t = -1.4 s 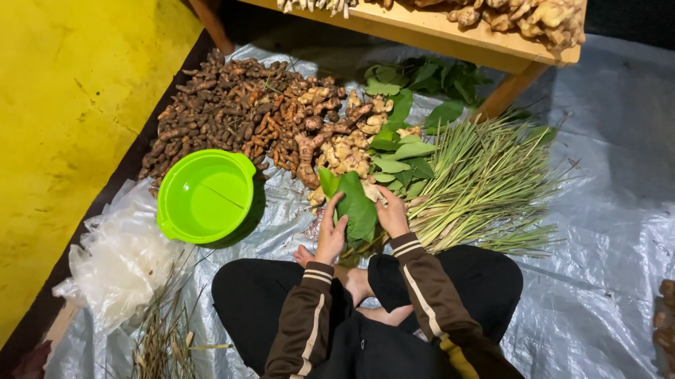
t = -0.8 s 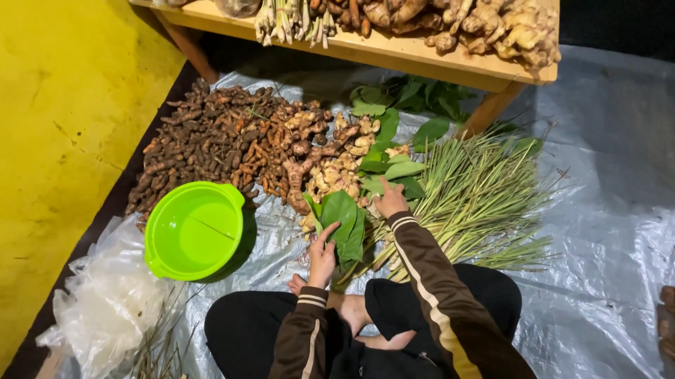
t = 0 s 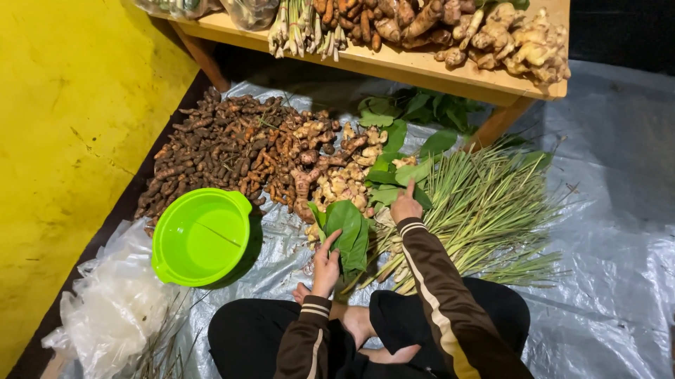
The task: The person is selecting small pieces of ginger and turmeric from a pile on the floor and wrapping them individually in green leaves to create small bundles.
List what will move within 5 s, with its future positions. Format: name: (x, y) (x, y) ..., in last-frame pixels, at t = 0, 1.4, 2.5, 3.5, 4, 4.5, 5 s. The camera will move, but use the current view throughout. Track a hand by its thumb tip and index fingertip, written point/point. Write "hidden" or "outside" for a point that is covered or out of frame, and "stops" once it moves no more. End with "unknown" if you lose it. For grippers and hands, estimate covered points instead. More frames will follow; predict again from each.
cream wiping cloth: (384, 219) (389, 238) (344, 254) (344, 223) (371, 219) (362, 226) (353, 230)
large bunch of green leaves: (345, 232) (343, 227) (329, 228) (303, 247) (304, 238) (342, 240) (345, 251)
left hand: (337, 255)/(341, 232) (338, 247)/(333, 234) (336, 264)/(332, 240) (302, 270)/(309, 260) (301, 246)/(305, 241) (339, 253)/(342, 251) (352, 263)/(340, 230)
right hand: (395, 203)/(401, 193) (406, 205)/(397, 206) (336, 252)/(341, 239) (338, 213)/(346, 207) (371, 200)/(368, 199) (351, 223)/(359, 202) (354, 237)/(350, 221)

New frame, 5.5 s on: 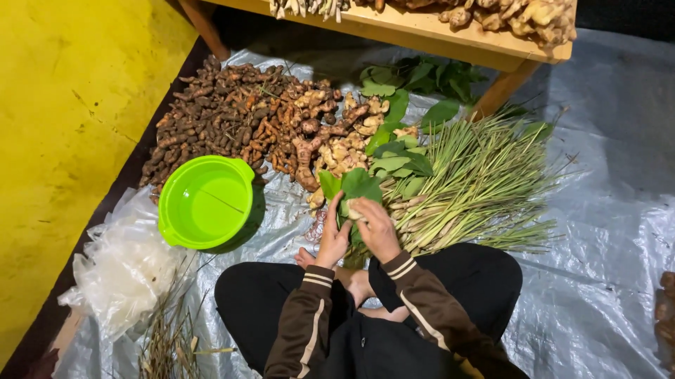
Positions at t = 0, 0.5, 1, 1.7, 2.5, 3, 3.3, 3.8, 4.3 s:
cream wiping cloth: (355, 210) (413, 184) (393, 201) (355, 234) (344, 194) (352, 198) (383, 185) (385, 188) hidden
large bunch of green leaves: (355, 194) (364, 209) (353, 207) (343, 191) (337, 200) (336, 188) (345, 195) (354, 192) (368, 196)
left hand: (349, 223)/(342, 192) (353, 227)/(350, 199) (343, 226)/(356, 211) (335, 207)/(338, 203) (343, 216)/(340, 204) (340, 214)/(337, 198) (336, 212)/(330, 194) (342, 210)/(342, 199) (352, 207)/(341, 183)
right hand: (357, 217)/(351, 206) (407, 180)/(412, 181) (412, 182)/(424, 176) (350, 232)/(341, 218) (349, 196)/(346, 181) (360, 205)/(358, 194) (386, 197)/(387, 177) (355, 205)/(387, 182) (371, 201)/(386, 183)

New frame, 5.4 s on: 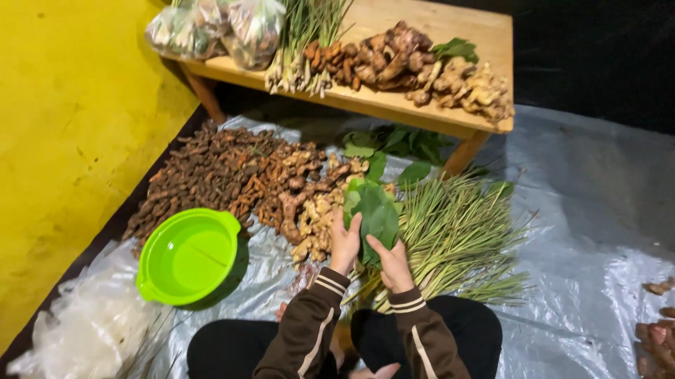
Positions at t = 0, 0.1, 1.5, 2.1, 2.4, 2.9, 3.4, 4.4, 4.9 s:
cream wiping cloth: hidden hidden (379, 239) (379, 239) (379, 239) (379, 239) (366, 232) hidden hidden
large bunch of green leaves: (374, 216) (387, 203) (449, 60) stops
left hand: (354, 217)/(345, 204) (370, 206)/(371, 196) (423, 127)/(417, 114) (397, 167)/(393, 152) (388, 185)/(384, 171) (353, 220)/(350, 209) (324, 257)/(321, 248) (338, 261)/(339, 254) (336, 262)/(336, 256)
right hand: (368, 239)/(378, 225) (377, 222)/(391, 212) (449, 89)/(452, 78) (441, 84)/(473, 50) (455, 76)/(469, 64) (403, 195)/(402, 189) (349, 260)/(354, 240) (356, 208)/(361, 195) (363, 200)/(371, 209)

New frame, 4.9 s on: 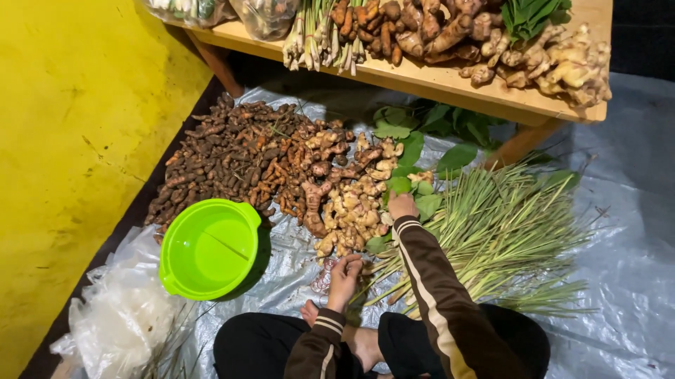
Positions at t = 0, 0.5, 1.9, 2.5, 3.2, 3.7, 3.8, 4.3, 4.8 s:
cream wiping cloth: hidden hidden (402, 238) (402, 238) (377, 292) (364, 277) (360, 278) (351, 265) (346, 272)
small bunch of green leaves: (399, 187) (394, 198) (375, 241) (372, 241) (334, 273) (340, 275) (336, 276) (345, 282) (338, 273)
left hand: (361, 263)/(361, 255) (363, 268)/(365, 260) (364, 258)/(362, 251) (366, 257)/(362, 247) (322, 252)/(315, 246) (327, 255)/(326, 250) (327, 256)/(328, 250) (342, 256)/(346, 250) (322, 261)/(329, 255)
right hand: (393, 189)/(401, 196) (402, 196)/(405, 175) (408, 209)/(421, 199) (404, 207)/(424, 189) (369, 269)/(371, 262) (382, 278)/(375, 247) (379, 270)/(377, 253) (350, 270)/(353, 252) (346, 283)/(344, 273)

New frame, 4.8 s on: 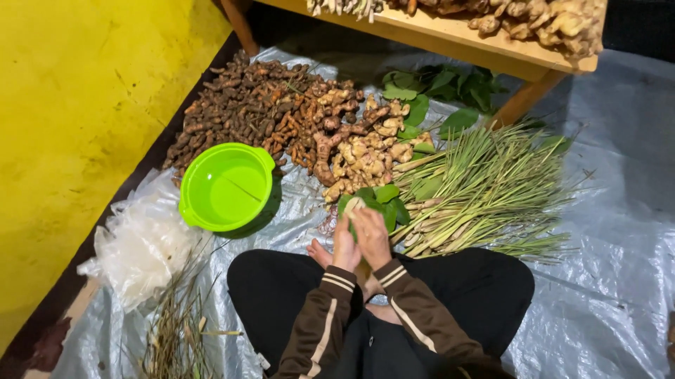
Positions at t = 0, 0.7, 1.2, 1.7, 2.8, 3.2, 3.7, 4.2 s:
cream wiping cloth: (354, 208) (376, 212) (353, 211) (351, 202) (362, 211) (386, 204) (392, 219) (373, 216)
small bunch of green leaves: (348, 207) (341, 216) (347, 195) (346, 199) (356, 225) (355, 217) (338, 216) (352, 207)
left hand: (332, 200)/(338, 198) (344, 220)/(336, 209) (339, 201)/(343, 195) (337, 202)/(347, 202) (360, 227)/(360, 211) (352, 227)/(350, 212) (341, 224)/(328, 209) (359, 209)/(350, 205)
right hand: (354, 219)/(353, 210) (374, 207)/(378, 203) (343, 221)/(347, 199) (353, 202)/(351, 193) (356, 218)/(360, 207) (383, 192)/(391, 187) (391, 215)/(398, 210) (381, 216)/(374, 214)

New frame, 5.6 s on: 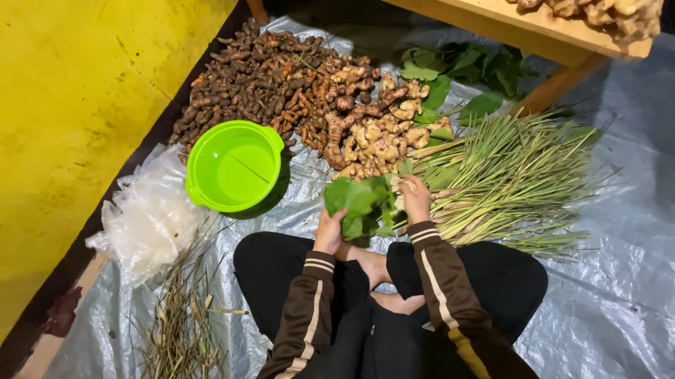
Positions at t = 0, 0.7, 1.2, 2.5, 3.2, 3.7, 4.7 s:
cream wiping cloth: (398, 189) (392, 207) (370, 208) (383, 210) (364, 222) (359, 203) (356, 191)
small bunch of green leaves: (353, 201) (329, 197) (346, 195) (340, 198) (345, 194) (344, 187) (349, 183)
left hand: (344, 209)/(338, 201) (330, 203)/(322, 198) (346, 199)/(342, 197) (339, 199)/(335, 202) (331, 192)/(340, 192) (354, 204)/(346, 197) (349, 202)/(350, 199)
right hand: (399, 185)/(402, 176) (396, 196)/(393, 191) (369, 203)/(369, 190) (377, 221)/(385, 206) (364, 227)/(355, 215) (359, 211)/(358, 200) (357, 205)/(354, 190)

